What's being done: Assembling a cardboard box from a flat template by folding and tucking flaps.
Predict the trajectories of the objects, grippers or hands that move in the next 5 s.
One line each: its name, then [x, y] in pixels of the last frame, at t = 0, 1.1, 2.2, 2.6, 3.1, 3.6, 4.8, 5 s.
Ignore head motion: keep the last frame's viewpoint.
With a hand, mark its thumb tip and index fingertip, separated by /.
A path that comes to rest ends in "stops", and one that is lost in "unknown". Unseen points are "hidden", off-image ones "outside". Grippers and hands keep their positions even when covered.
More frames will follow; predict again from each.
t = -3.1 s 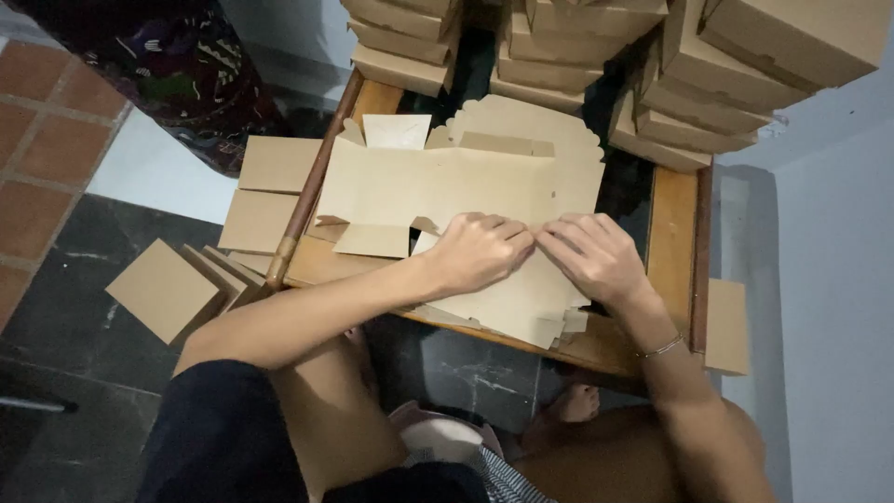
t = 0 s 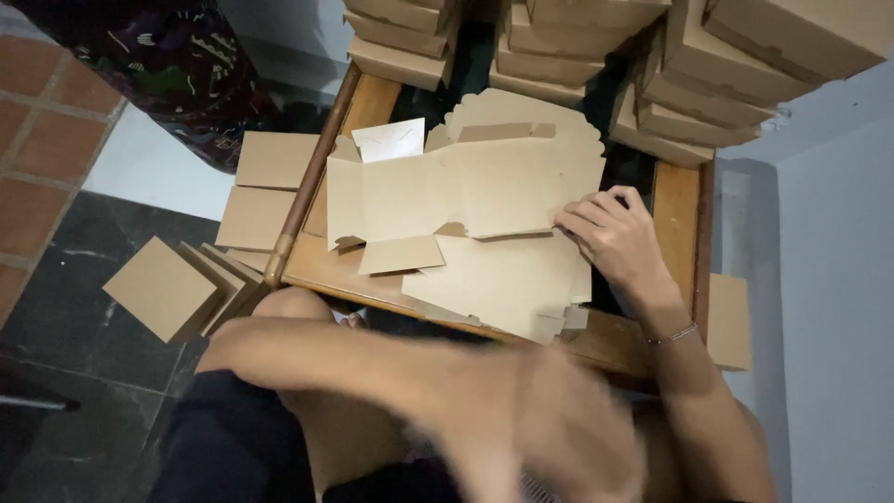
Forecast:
brown cardboard box template: [454, 191] [499, 194] [539, 181] [530, 184] [505, 135] [525, 156] [520, 125] [523, 124]
left hand: outside/[609, 470] [453, 158]/[443, 147] [490, 149]/[507, 118] [486, 145]/[490, 116] [457, 98]/[438, 89] [490, 126]/[389, 46] [576, 143]/[572, 147] [563, 162]/[563, 161]
right hand: [558, 215]/[561, 221] [635, 171]/[640, 161] [652, 173]/[671, 155] [652, 168]/[668, 140] [616, 196]/[610, 172] [633, 178]/[635, 167] [582, 199]/[585, 187] [595, 199]/[599, 179]

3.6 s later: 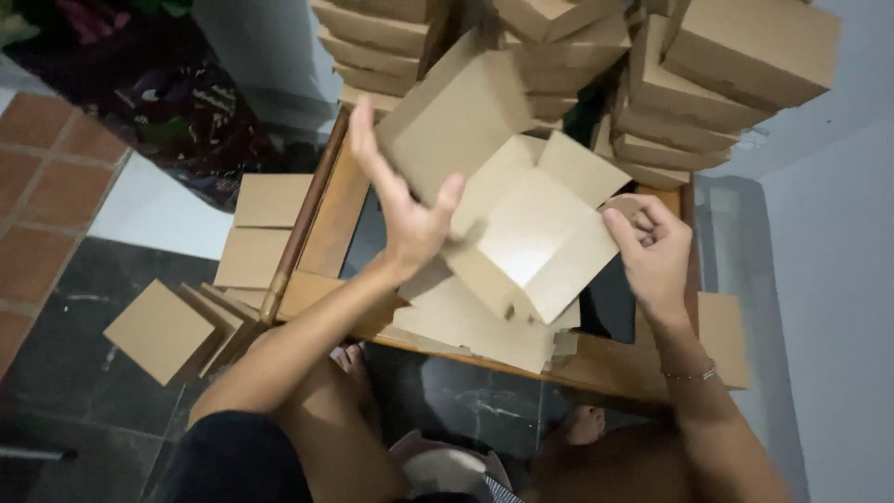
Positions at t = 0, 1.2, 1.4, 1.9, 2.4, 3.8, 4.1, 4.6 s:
brown cardboard box template: [503, 196] [496, 168] [500, 166] [501, 153] [490, 181] [494, 183] stops
left hand: [466, 172]/[367, 105] [549, 183]/[547, 186] [540, 200]/[540, 198] [533, 213]/[533, 202] [545, 234]/[540, 219] [546, 228]/[549, 234] [549, 230]/[551, 235] [555, 236]/[556, 241]
right hand: [611, 210]/[612, 200] [561, 234]/[562, 223] [574, 234]/[575, 215] [567, 247]/[565, 220] [562, 244]/[567, 225] [570, 216]/[584, 213] [577, 212]/[591, 213] [589, 208]/[602, 214]

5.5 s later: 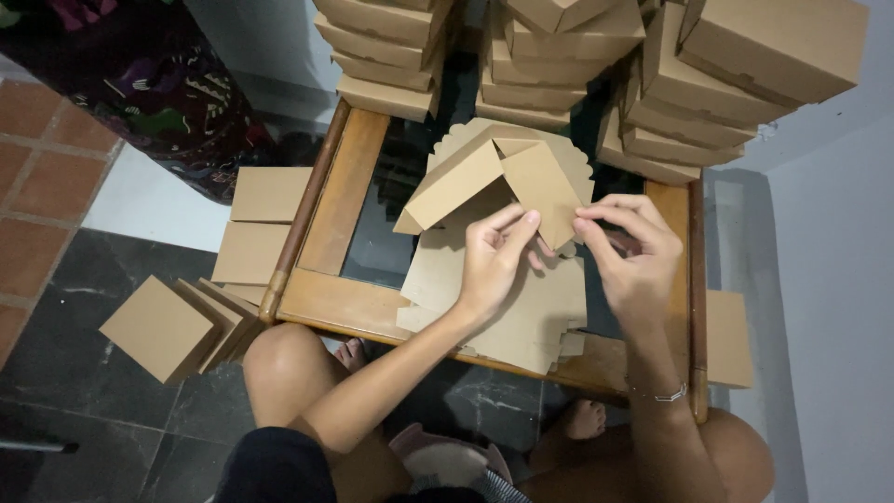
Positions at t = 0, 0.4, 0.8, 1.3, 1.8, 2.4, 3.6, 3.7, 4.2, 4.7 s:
brown cardboard box template: [503, 175] [509, 169] [521, 170] [524, 174] [539, 171] [540, 172] [524, 168] [522, 167] [497, 183] [489, 199]
left hand: [537, 216]/[553, 222] [545, 214]/[554, 228] [543, 224]/[555, 228] [543, 231]/[557, 236] [544, 232]/[556, 235] [544, 228]/[557, 226] [550, 232]/[555, 214] [550, 227]/[554, 210] [546, 223]/[559, 223] [528, 201]/[541, 205]
right hand: [577, 219]/[582, 209] [572, 223]/[585, 206] [578, 245]/[615, 164] [570, 250]/[612, 168] [563, 241]/[626, 165] [559, 241]/[628, 167] [553, 245]/[588, 179] [555, 243]/[586, 179] [559, 235]/[571, 190] [562, 227]/[571, 189]

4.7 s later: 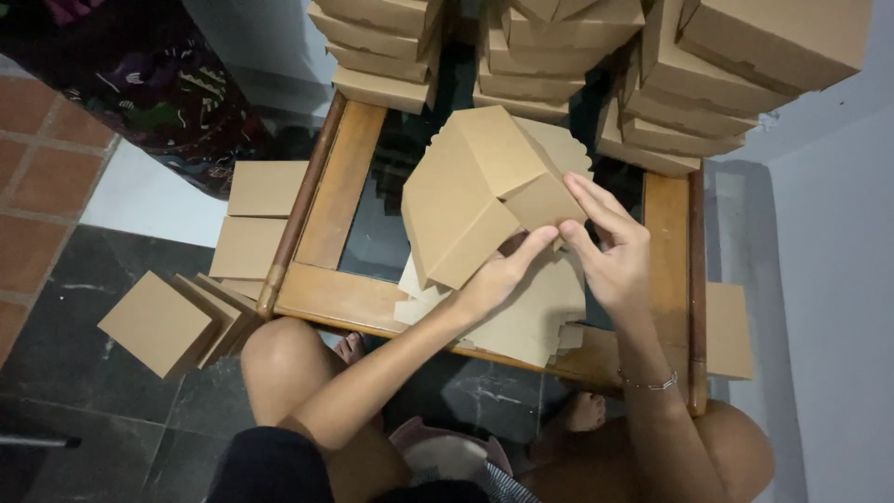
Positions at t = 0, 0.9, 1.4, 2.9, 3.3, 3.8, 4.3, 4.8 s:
brown cardboard box template: [486, 191] [580, 286] [565, 266] [485, 218] [497, 219] [505, 222] [490, 227] [504, 227]
left hand: [526, 194]/[539, 198] [520, 248]/[534, 236] [511, 231]/[545, 192] [549, 232]/[560, 211] [541, 224]/[555, 213] [541, 224]/[554, 217] [555, 219]/[563, 210] [574, 222]/[580, 209]
right hand: [560, 220]/[569, 181] [684, 221]/[638, 156] [633, 211]/[648, 158] [575, 230]/[558, 200] [582, 220]/[585, 183] [599, 213]/[609, 187] [584, 219]/[587, 203] [578, 221]/[584, 220]

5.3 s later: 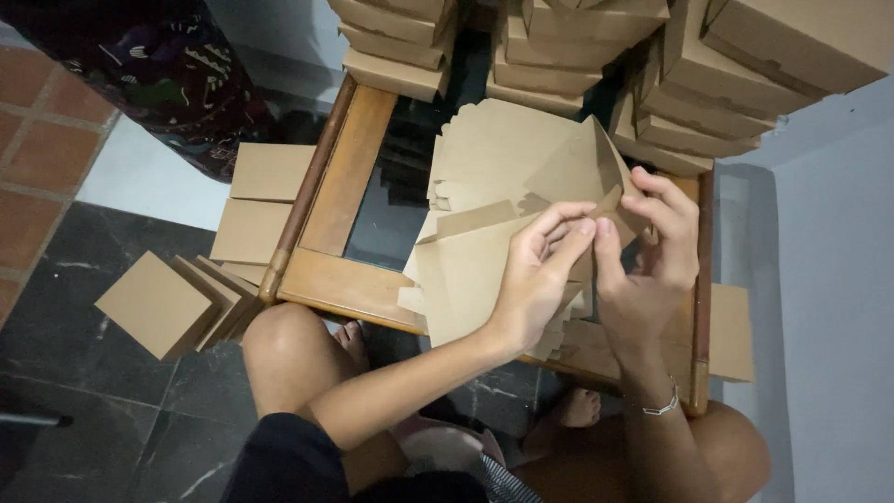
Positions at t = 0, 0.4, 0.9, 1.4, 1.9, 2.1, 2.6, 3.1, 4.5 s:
left hand: [589, 222]/[601, 206] [584, 223]/[597, 206] [582, 218]/[597, 202] [579, 215]/[594, 200] [571, 217]/[589, 207] [579, 218]/[593, 210] [578, 219]/[593, 202] [585, 226]/[604, 203] [579, 218]/[603, 195]
right hand: [605, 211]/[625, 199] [606, 213]/[635, 199] [609, 212]/[644, 207] [608, 209]/[647, 217] [612, 209]/[655, 216] [628, 217]/[676, 208] [616, 216]/[641, 184] [625, 216]/[644, 182] [625, 216]/[643, 183]

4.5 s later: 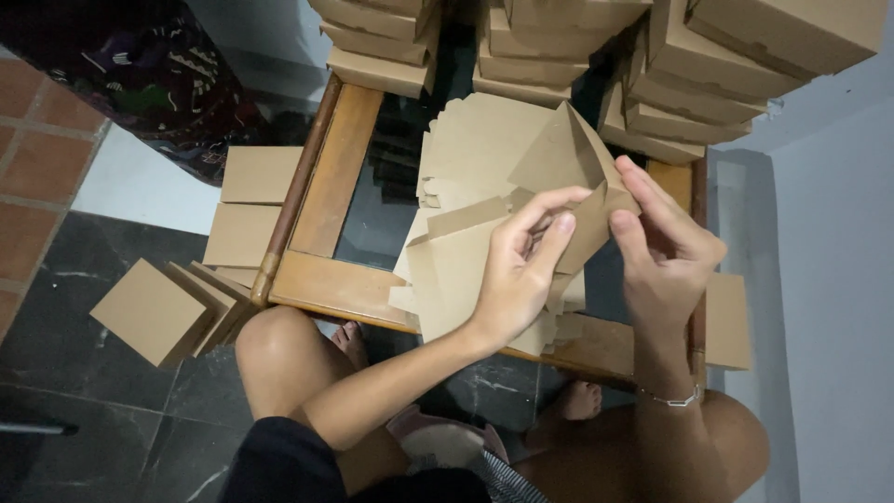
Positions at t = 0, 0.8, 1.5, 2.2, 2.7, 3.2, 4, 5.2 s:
left hand: [565, 209]/[589, 185] [592, 227]/[614, 212] [580, 226]/[588, 213] [594, 235]/[597, 234] [598, 242]/[628, 215] [587, 235]/[612, 220] [581, 227]/[600, 203] [596, 238]/[605, 213]
right hand: [612, 207]/[629, 172] [615, 213]/[631, 196] [607, 226]/[620, 209] [588, 230]/[608, 222] [599, 219]/[618, 211] [604, 214]/[614, 206] [606, 205]/[613, 191] [586, 219]/[601, 207]

